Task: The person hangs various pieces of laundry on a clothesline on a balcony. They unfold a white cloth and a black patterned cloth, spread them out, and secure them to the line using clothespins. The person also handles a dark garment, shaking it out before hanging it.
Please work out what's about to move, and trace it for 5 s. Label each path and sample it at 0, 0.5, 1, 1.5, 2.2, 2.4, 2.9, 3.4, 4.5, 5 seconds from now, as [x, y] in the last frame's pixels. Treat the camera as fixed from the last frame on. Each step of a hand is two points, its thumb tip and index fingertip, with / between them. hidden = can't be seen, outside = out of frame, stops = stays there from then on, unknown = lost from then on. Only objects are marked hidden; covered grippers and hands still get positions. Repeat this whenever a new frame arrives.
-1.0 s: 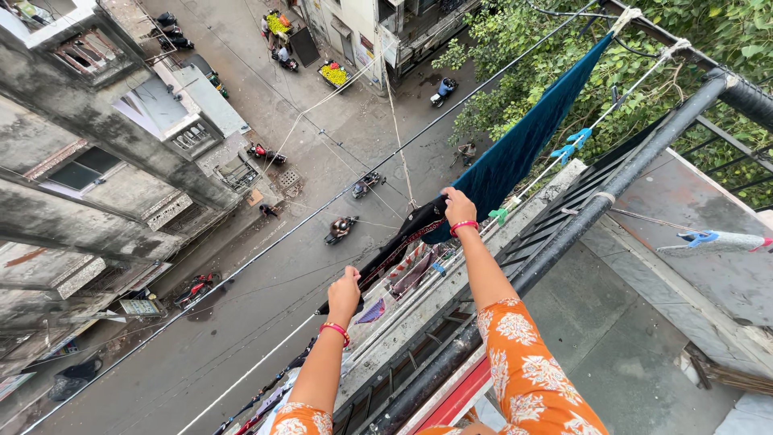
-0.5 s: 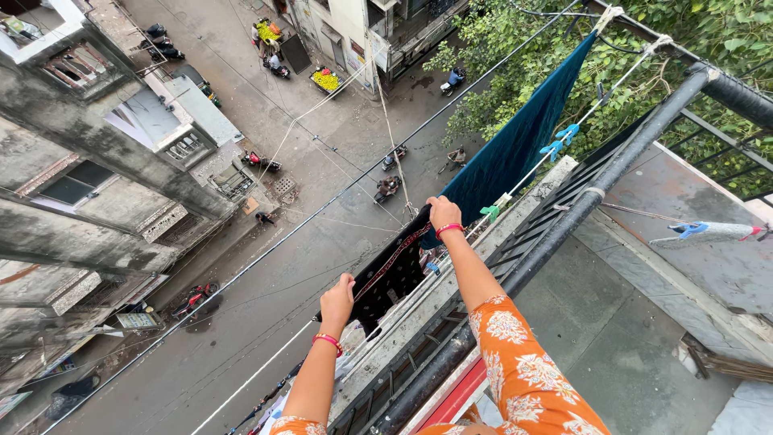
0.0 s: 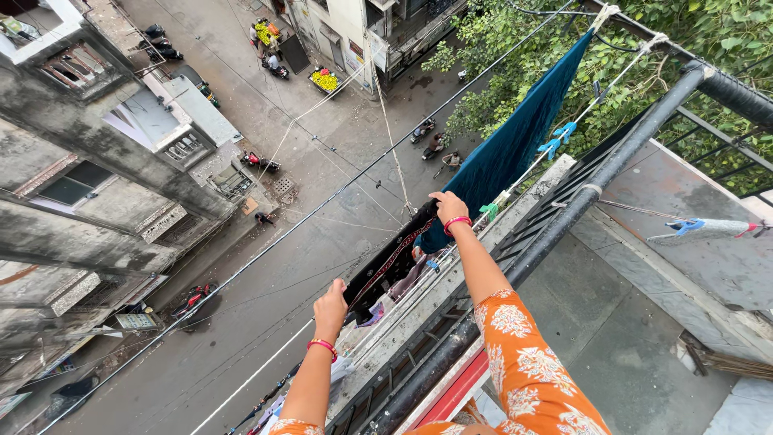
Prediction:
cream clothespin: [501, 198] [501, 198] [501, 198] [501, 198] [501, 198] [501, 198] [501, 198] [501, 198] [505, 194] [438, 193]
left hand: [342, 287]/[341, 286] [336, 291]/[336, 284] [349, 289]/[346, 288] [340, 287]/[338, 284] [349, 295]/[343, 294] [346, 295]/[340, 293] [329, 316]/[324, 313] [336, 314]/[331, 312] [336, 301]/[329, 300] [336, 303]/[330, 302]
right hand: [436, 202]/[429, 194] [435, 197]/[427, 191] [436, 197]/[429, 193] [435, 196]/[427, 191] [437, 197]/[430, 196] [437, 197]/[431, 195] [437, 198]/[429, 193] [462, 181]/[461, 171] [500, 192]/[495, 181] [438, 189]/[435, 184]

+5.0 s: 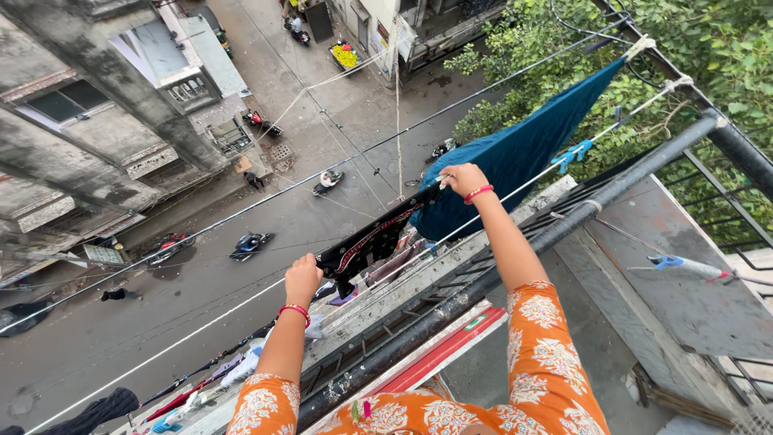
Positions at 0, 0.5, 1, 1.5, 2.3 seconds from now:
right hand: [443, 178]/[441, 173] [436, 189]/[435, 170] [442, 185]/[440, 179] [463, 178]/[464, 156] [362, 231]/[361, 228]

